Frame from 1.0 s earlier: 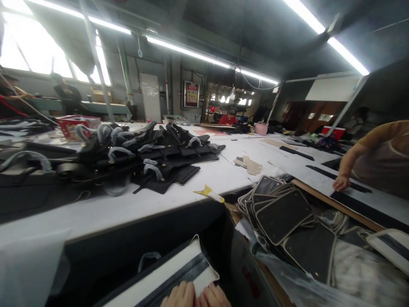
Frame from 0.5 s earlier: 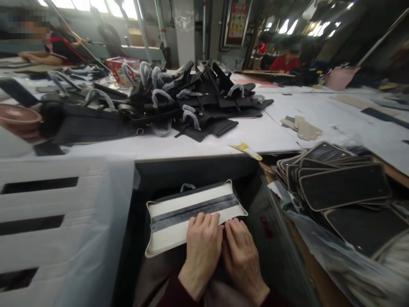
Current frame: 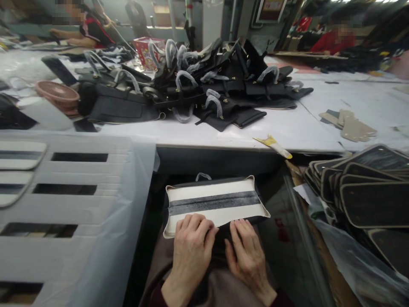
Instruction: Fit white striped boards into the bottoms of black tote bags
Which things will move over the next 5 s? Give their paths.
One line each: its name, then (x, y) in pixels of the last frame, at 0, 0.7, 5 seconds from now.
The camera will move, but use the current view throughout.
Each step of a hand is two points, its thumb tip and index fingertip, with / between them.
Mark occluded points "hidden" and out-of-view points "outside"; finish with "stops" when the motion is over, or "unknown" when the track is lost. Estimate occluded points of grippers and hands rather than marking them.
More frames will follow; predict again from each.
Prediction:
left hand: (214, 227)/(214, 231) (195, 235)/(198, 235) unknown
right hand: (231, 240)/(231, 224) (222, 242)/(219, 227) (192, 248)/(185, 235)

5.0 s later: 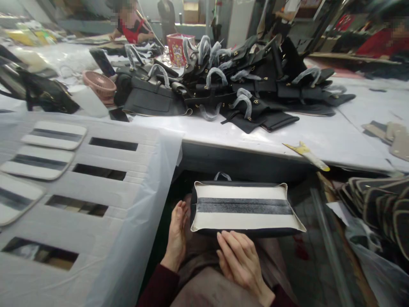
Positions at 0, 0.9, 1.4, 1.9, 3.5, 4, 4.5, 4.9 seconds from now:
black tote bag with white striped bottom board: (243, 207) (248, 205) (248, 199) (253, 192) (262, 201) (263, 200) (254, 203) (254, 204)
yellow forked scraper tool: (307, 154) (307, 154) (307, 154) (307, 154) hidden hidden (298, 241) (333, 273)
right hand: (222, 250)/(217, 235) (309, 230)/(300, 228) unknown

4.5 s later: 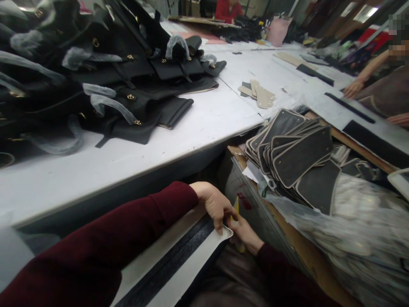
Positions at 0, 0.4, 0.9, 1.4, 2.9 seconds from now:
black tote bag with white striped bottom board: (173, 263) (175, 261) (176, 257) (178, 255) (172, 257)
yellow forked scraper tool: (238, 222) (262, 251) (243, 248) (241, 249) (221, 248)
left hand: (220, 240)/(239, 225) (225, 240)/(237, 217) (224, 236)/(237, 212) (225, 234)/(236, 212) (226, 214)/(228, 206)
right hand: (230, 225)/(232, 222) (259, 244)/(262, 256) (238, 239)/(242, 254) (235, 239)/(239, 256) (216, 232)/(226, 275)

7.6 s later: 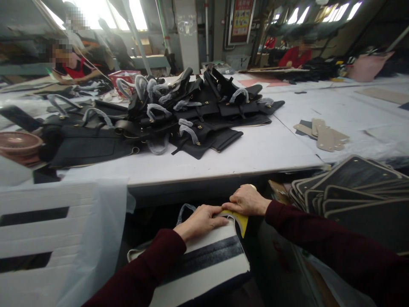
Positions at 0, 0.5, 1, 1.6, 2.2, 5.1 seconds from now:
black tote bag with white striped bottom board: (199, 258) (200, 257) (200, 261) (191, 265) (197, 259) hidden
yellow forked scraper tool: (241, 215) (241, 218) (241, 226) (239, 235) (244, 215) (133, 240)
right hand: (223, 205)/(237, 206) (223, 206)/(237, 209) (226, 208)/(237, 215) (228, 215)/(238, 226) (243, 202)/(232, 211) (102, 272)/(128, 244)

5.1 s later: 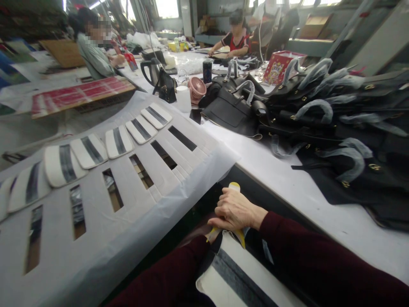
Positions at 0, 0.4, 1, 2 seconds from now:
black tote bag with white striped bottom board: hidden (237, 282) (239, 282) (246, 299)
yellow forked scraper tool: (233, 223) (232, 223) (234, 225) (241, 245)
right hand: (208, 224)/(224, 218) (210, 220)/(224, 219) (210, 218)/(224, 219) (221, 224)/(235, 236)

